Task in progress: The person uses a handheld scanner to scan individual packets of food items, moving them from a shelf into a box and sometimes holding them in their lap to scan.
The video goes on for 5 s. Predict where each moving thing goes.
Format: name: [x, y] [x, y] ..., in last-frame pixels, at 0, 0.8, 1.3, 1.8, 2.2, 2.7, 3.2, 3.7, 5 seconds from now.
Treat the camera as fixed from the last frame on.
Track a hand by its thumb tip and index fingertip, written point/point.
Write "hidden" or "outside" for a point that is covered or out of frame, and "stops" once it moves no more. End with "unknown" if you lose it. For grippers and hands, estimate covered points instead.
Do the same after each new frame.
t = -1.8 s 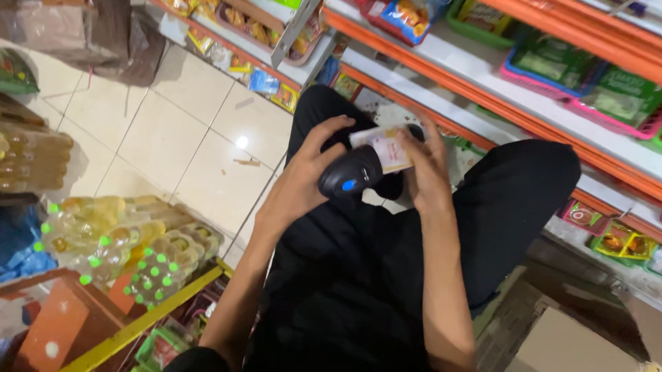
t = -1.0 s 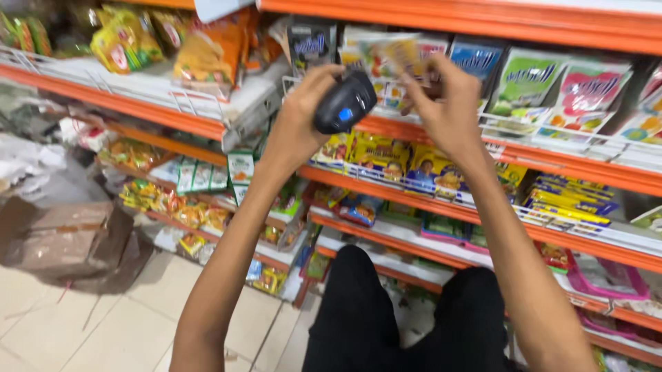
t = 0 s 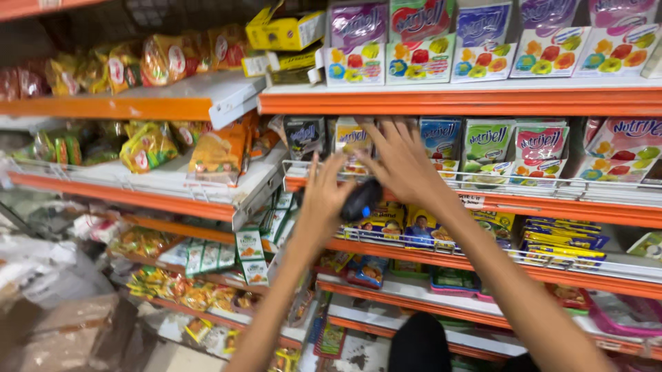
black handheld barcode scanner: [361, 200] outside outside outside outside [372, 346] [332, 370] [399, 367] [383, 366]
yellow Nutrijell packets: [353, 141] hidden hidden hidden hidden [314, 135] stops
pink and green Nutrijell packets: hidden outside outside outside outside outside outside outside [418, 332]
left hand: [349, 198]/[355, 180] outside outside outside outside [414, 371]/[407, 359] outside outside/[394, 348] [384, 364]/[379, 338]
right hand: [359, 157]/[362, 119] outside outside outside outside outside outside [440, 353]/[419, 337] [423, 327]/[419, 315]

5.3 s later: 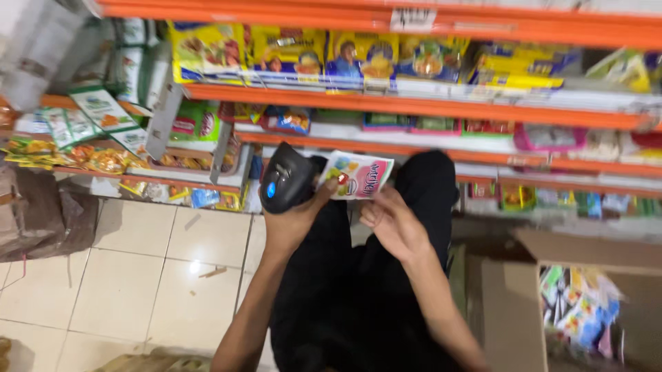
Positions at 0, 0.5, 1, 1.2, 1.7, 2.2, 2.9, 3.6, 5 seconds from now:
black handheld barcode scanner: [287, 179] [294, 121] [516, 42] [532, 25] [525, 30] [520, 38] [551, 56] [589, 315] [313, 225]
pink and green Nutrijell packets: [356, 177] [465, 49] outside outside outside outside outside hidden hidden
pink and green Nutrijell packets: hidden hidden hidden hidden hidden hidden hidden [567, 285] [384, 252]
left hand: [335, 187]/[320, 185] [346, 130]/[327, 111] [474, 47]/outside [474, 45]/outside [465, 38]/outside [471, 48]/outside [504, 67]/[596, 11] [592, 323]/[615, 312] [352, 233]/[338, 216]
right hand: [381, 189]/[370, 190] [505, 74]/[518, 57] outside outside outside outside outside [584, 316]/[592, 315] [453, 260]/[441, 242]

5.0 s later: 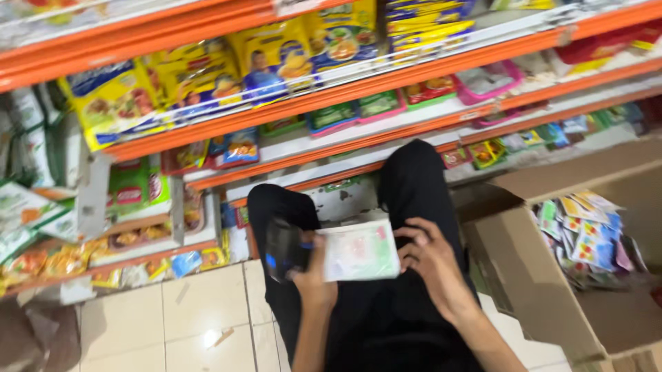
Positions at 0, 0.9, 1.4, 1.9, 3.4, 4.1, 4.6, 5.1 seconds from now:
black handheld barcode scanner: [283, 250] [262, 215] [350, 238] [349, 255] outside [506, 71] [522, 276] [510, 285]
pink and green Nutrijell packets: [360, 251] [325, 241] [394, 202] [396, 220] outside outside hidden hidden
left hand: [323, 244]/[306, 233] [311, 213]/[304, 206] [346, 243]/[341, 228] [369, 242]/[358, 231] [367, 23]/outside [491, 94]/[518, 26] [508, 276]/[535, 260] [507, 274]/[517, 267]
right hand: [420, 237]/[406, 223] [409, 224]/[385, 226] [408, 207]/[402, 206] [407, 226]/[396, 213] outside outside [618, 221]/[619, 208] [496, 249]/[503, 238]

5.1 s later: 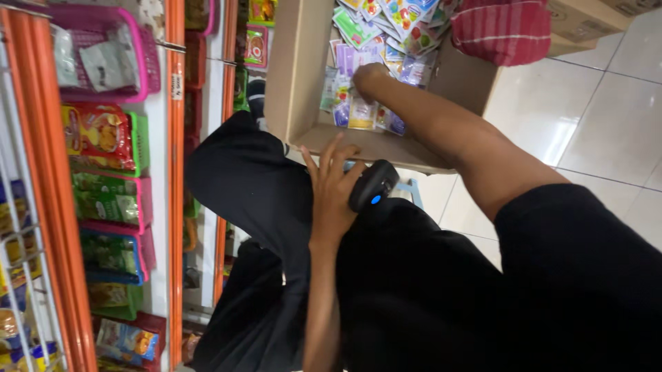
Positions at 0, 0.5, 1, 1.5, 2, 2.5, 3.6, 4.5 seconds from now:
black handheld barcode scanner: [373, 187] [333, 224] [240, 327] outside [159, 371] [154, 368] [163, 364] outside
yellow Nutrijell packets: [362, 111] [345, 54] [278, 260] [139, 336] [171, 360] [184, 340] [180, 329] [185, 340]
left hand: [364, 180]/[364, 168] [340, 224]/[334, 196] [264, 312]/[245, 306] outside/[187, 367] [179, 354]/[171, 342] [179, 348]/[164, 339] [187, 354]/[163, 348] [195, 360]/[171, 360]
right hand: [371, 105]/[366, 88] [375, 22]/[368, 37] [288, 251]/[299, 250] [166, 302]/[163, 293] [220, 354]/[155, 313] [215, 309]/[196, 308] [196, 307]/[190, 298] [227, 327]/[197, 315]

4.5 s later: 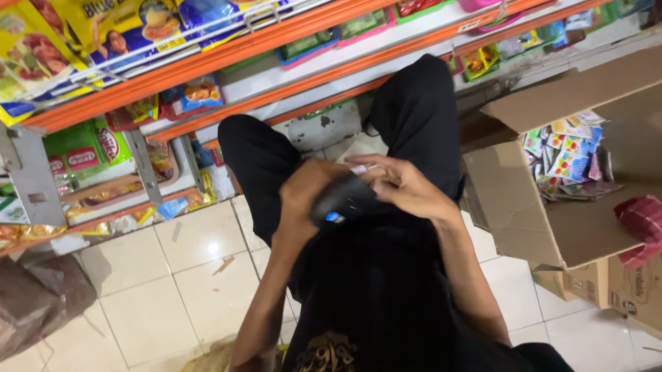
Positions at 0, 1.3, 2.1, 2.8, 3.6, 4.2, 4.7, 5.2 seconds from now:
black handheld barcode scanner: [342, 202] outside outside [536, 207] [513, 174] [516, 178] [466, 192] [364, 204]
yellow Nutrijell packets: [361, 169] outside outside hidden hidden hidden hidden hidden
yellow Nutrijell packets: hidden hidden hidden hidden hidden hidden [627, 165] [496, 90]
left hand: [344, 187]/[346, 169] outside outside [527, 197]/[551, 181] [527, 172]/[522, 159] [523, 177]/[525, 168] [460, 203]/[480, 176] [359, 217]/[375, 177]
right hand: [367, 194]/[353, 167] outside outside [619, 199]/[625, 192] [506, 170]/[515, 168] [515, 160]/[518, 151] [618, 190]/[652, 163] [520, 117]/[551, 69]

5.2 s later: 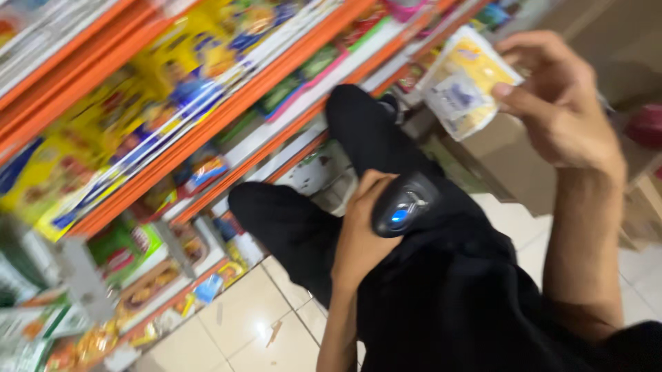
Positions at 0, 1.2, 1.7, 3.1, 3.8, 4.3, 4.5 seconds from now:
black handheld barcode scanner: [405, 205] [227, 275] [285, 220] [429, 174] [588, 24] hidden hidden
yellow Nutrijell packets: [468, 82] [251, 267] [311, 212] [451, 114] [533, 55] hidden hidden
left hand: [406, 216]/[405, 181] [278, 256]/[260, 256] [335, 209]/[319, 201] [452, 177]/[440, 120] [583, 54]/outside unknown
right hand: [495, 93]/[500, 53] [331, 174]/[320, 181] [399, 166]/[366, 179] [455, 152]/[426, 130] [535, 70]/[505, 37] unknown

